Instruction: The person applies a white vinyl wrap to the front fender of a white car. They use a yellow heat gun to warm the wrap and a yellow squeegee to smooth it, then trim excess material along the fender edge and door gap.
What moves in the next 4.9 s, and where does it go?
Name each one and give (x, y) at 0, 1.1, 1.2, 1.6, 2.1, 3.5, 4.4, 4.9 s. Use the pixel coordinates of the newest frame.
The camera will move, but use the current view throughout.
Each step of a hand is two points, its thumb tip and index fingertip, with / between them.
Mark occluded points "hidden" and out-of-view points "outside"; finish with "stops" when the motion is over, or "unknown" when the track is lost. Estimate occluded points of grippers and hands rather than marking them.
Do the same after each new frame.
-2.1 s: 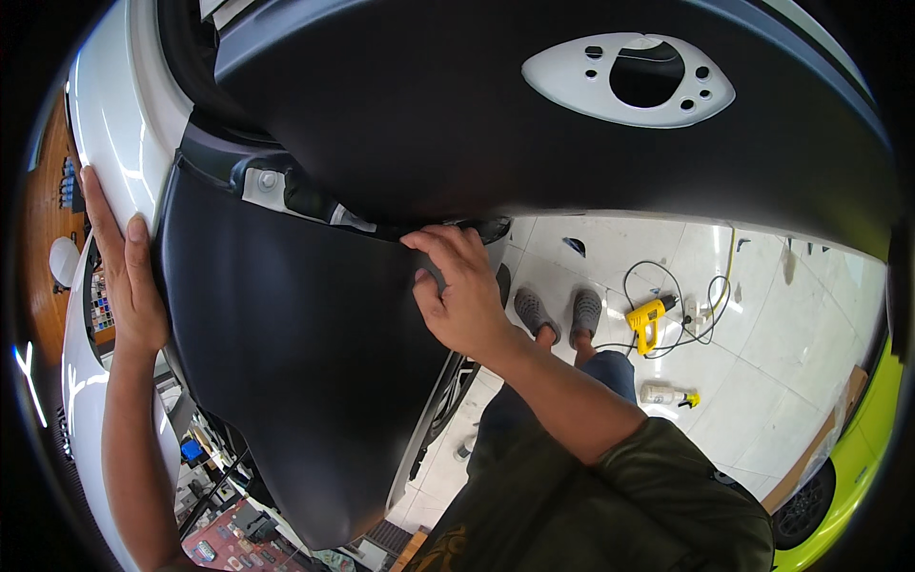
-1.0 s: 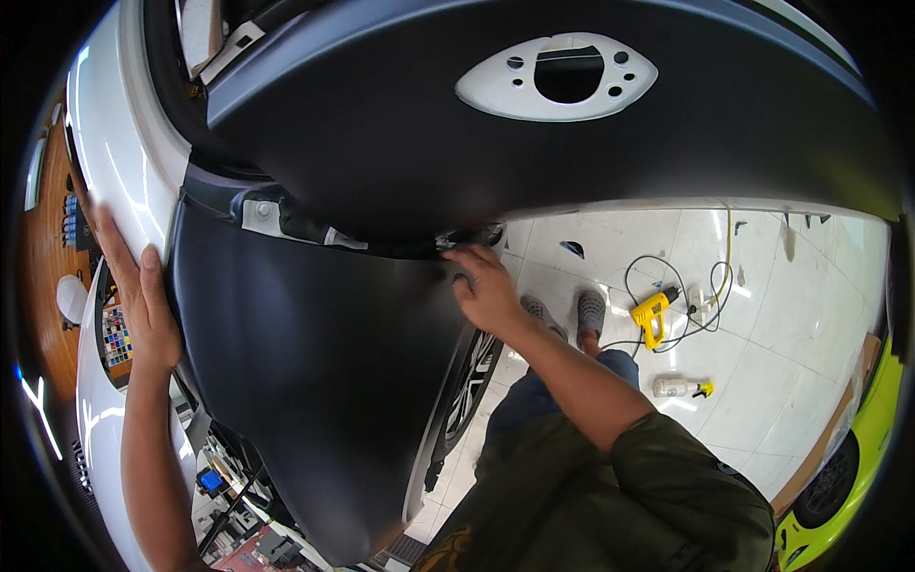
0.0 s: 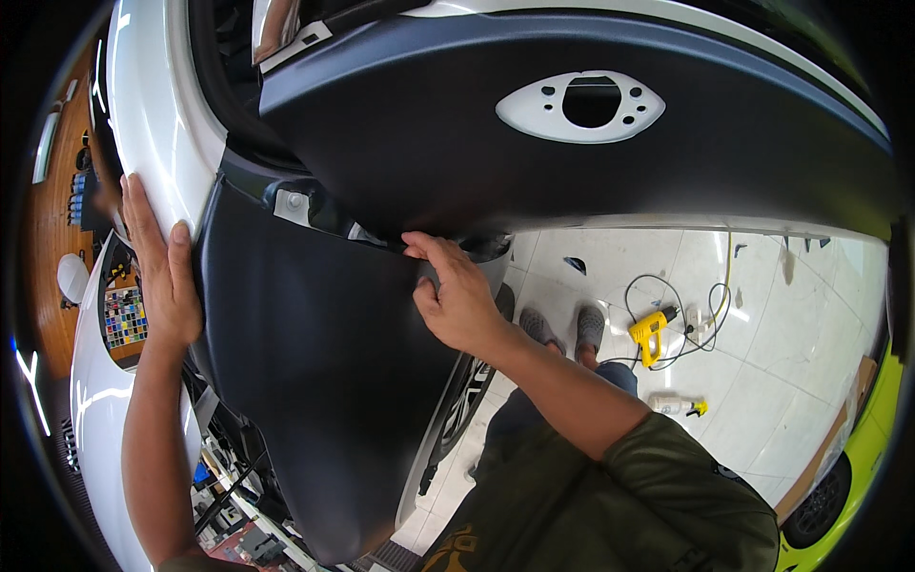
right hand: (426, 279)/(410, 236) (445, 281)/(432, 240) (446, 282)/(433, 243) (461, 282)/(453, 245) (400, 294)/(399, 229) (424, 279)/(412, 241) (395, 289)/(388, 233) (385, 265)/(369, 212)

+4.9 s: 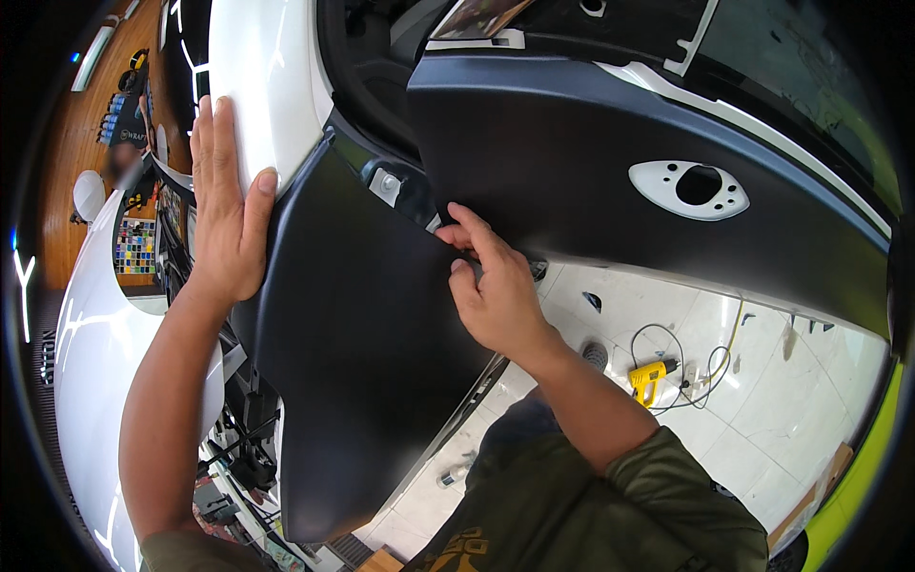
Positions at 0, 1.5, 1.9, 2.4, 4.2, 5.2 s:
left hand: (263, 170)/(226, 99) (256, 173)/(216, 104) (254, 175)/(218, 107) (249, 177)/(212, 107) (186, 238)/(170, 228) (457, 407)/(440, 369)
right hand: (458, 267)/(455, 213) (488, 271)/(478, 245) (501, 288)/(494, 261) (514, 302)/(508, 274) (639, 391)/(648, 386) unknown

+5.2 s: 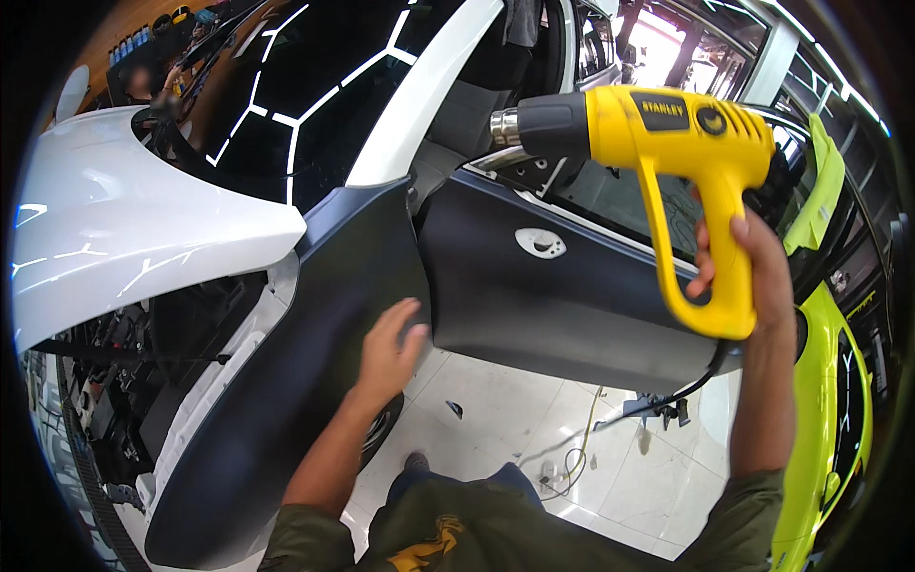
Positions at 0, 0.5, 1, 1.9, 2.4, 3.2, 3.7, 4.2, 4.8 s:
yellow heat gun: (683, 150) (586, 57) (544, 92) (505, 148) (498, 159) (494, 161) (495, 158) (497, 158) (506, 148)
left hand: (422, 331)/(416, 307) (562, 69)/(578, 72) (573, 95)/(573, 92) (336, 294)/(314, 276) (335, 297)/(312, 277) unknown
right hand: (737, 213)/(702, 201) (628, 57)/(621, 73) (574, 91)/(574, 87) (530, 134)/(536, 137) (524, 148)/(530, 153) (520, 149)/(526, 155) (521, 145)/(529, 150) (524, 146)/(530, 151) (536, 137)/(538, 139)

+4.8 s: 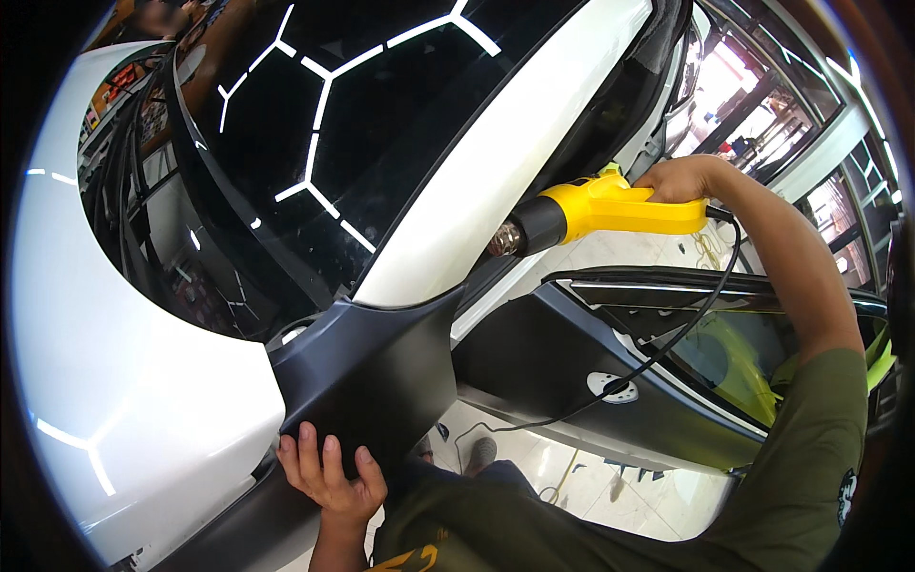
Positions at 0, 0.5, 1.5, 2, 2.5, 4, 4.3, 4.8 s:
yellow heat gun: (598, 209) (604, 201) (686, 551) (506, 551) (499, 551) hidden hidden hidden
left hand: (355, 451)/(327, 434) (357, 449)/(329, 432) (423, 508)/(427, 490) (364, 508)/(352, 495) (365, 528)/(358, 514) (379, 416)/(359, 383) (375, 421)/(356, 385) (362, 416)/(353, 384)
right hand: (645, 214)/(639, 206) (650, 205)/(647, 198) outside/(678, 552) (496, 556)/(502, 554) (472, 536)/(475, 532) (466, 273)/(454, 282) (461, 277)/(451, 282) (474, 298)/(457, 289)

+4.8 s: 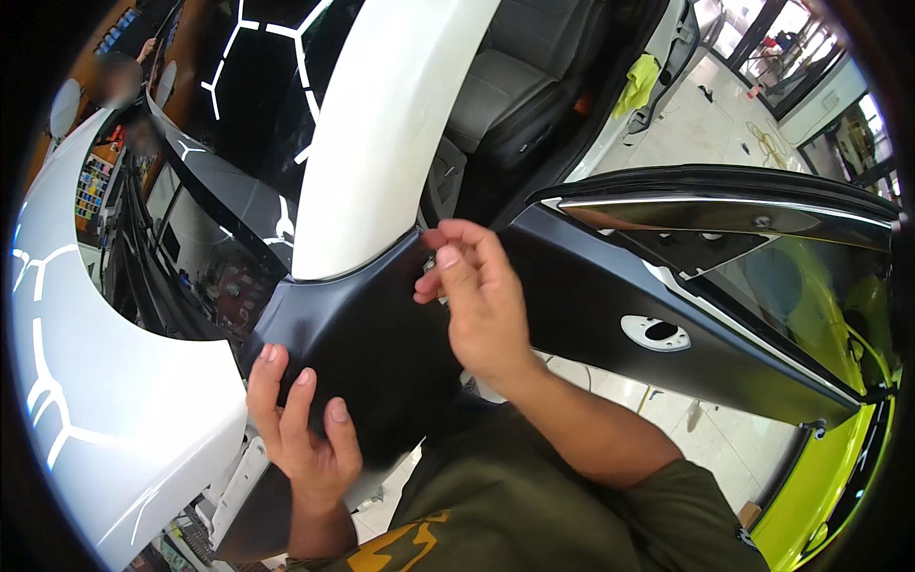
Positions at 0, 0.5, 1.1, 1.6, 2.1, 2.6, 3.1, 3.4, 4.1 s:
left hand: (328, 400)/(306, 370) (419, 222)/(403, 225) (418, 209)/(410, 213) (393, 189)/(418, 178) (371, 244)/(394, 233) (340, 199)/(373, 147) (357, 214)/(390, 153) stops
right hand: (448, 244)/(434, 234) (419, 243)/(405, 238) (422, 225)/(403, 237) (420, 226)/(401, 240) (418, 227)/(403, 234) (415, 269)/(420, 244) (420, 270)/(422, 245) (420, 270)/(424, 251) (418, 262)/(419, 254)

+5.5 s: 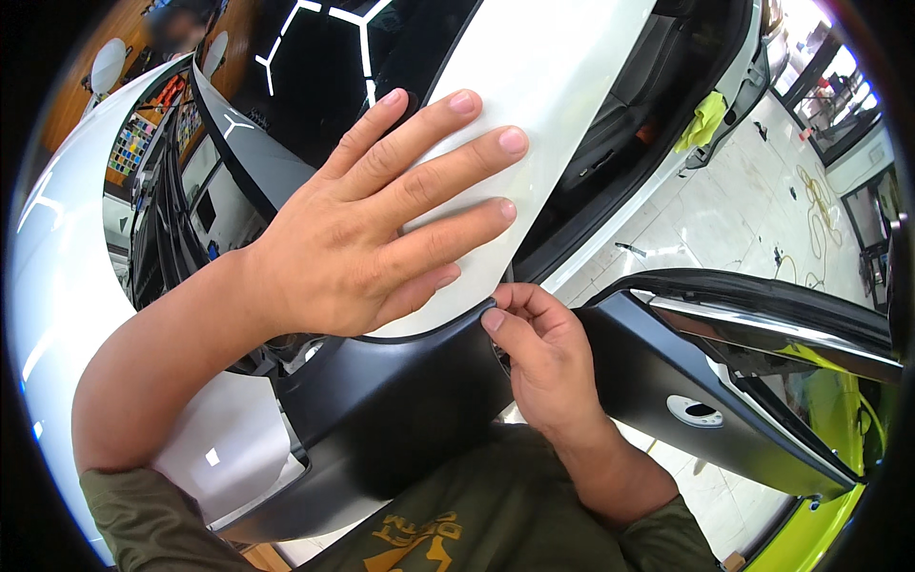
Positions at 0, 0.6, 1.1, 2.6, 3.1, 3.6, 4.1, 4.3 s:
small yellow squeegee: hidden hidden hidden hidden hidden hidden (632, 518) (695, 502)
left hand: (427, 260)/(494, 211) (432, 248)/(504, 200) (468, 498)/(465, 494) (453, 546)/(458, 536) (433, 549)/(443, 539) (466, 503)/(468, 484) (501, 490)/(510, 477) (498, 446)/(517, 423)
right hand: (489, 312)/(486, 299) (487, 317)/(487, 302) (480, 310)/(470, 268) (562, 475)/(566, 466) (564, 480)/(570, 470) (600, 505)/(599, 495) (653, 522)/(654, 512) (688, 531)/(695, 522)

